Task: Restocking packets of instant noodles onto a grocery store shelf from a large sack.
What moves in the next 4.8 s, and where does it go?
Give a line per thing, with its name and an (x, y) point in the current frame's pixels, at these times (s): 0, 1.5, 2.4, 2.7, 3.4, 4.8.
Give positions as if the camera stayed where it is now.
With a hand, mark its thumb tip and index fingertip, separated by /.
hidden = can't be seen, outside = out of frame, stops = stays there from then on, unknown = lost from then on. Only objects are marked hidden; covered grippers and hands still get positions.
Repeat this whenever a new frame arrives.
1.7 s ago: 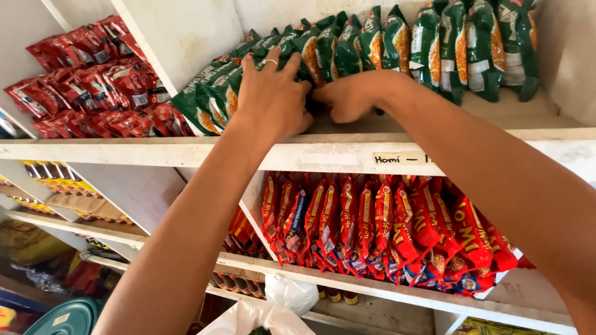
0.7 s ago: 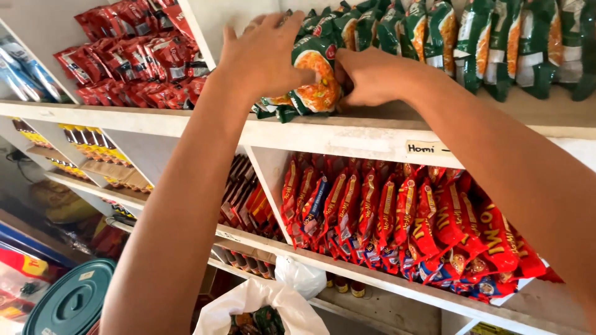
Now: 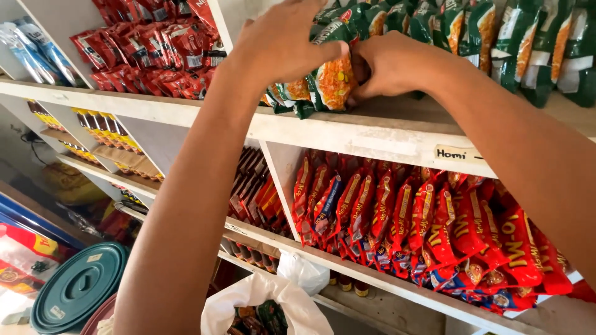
left hand: (334, 48)/outside (265, 327)/(256, 317) outside outside outside/(252, 334) (290, 330)/(286, 332)
right hand: (357, 104)/(373, 86) (301, 271)/(298, 254) outside outside (288, 321)/(288, 322) outside

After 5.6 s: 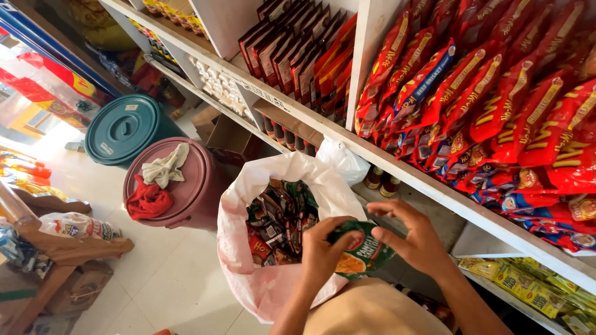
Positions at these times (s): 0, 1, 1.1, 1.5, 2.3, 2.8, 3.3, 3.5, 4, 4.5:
green instant noodle packet: (359, 249) (379, 243) (378, 245) (379, 237) (382, 221) (385, 214) (376, 205) (375, 202) (460, 99) outside
left hand: (358, 237)/(353, 221) (363, 253)/(356, 233) (363, 252)/(358, 237) (339, 219)/(347, 219) (335, 212)/(341, 231) (342, 214)/(352, 221) (349, 218)/(348, 211) (349, 221)/(347, 210) (425, 167)/(402, 114) outside
right hand: (375, 233)/(371, 210) (401, 216)/(400, 221) (402, 217)/(400, 216) (419, 205)/(414, 206) (437, 199)/(430, 199) (413, 210)/(407, 210) (420, 206)/(414, 184) (421, 205)/(418, 180) (554, 98)/outside outside

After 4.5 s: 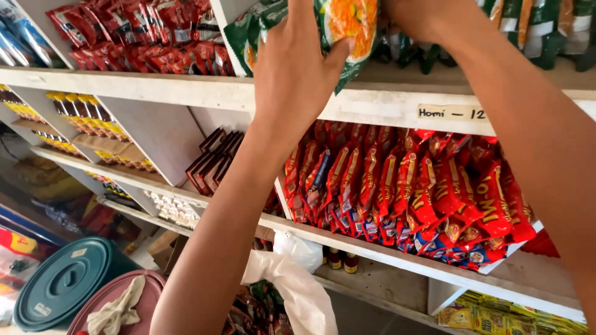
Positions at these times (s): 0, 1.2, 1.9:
green instant noodle packet: (346, 33) (360, 38) (355, 33)
left hand: (342, 47)/outside (330, 40)/(344, 3) outside
right hand: (388, 13)/(384, 24) (378, 58)/(374, 1) (378, 65)/outside

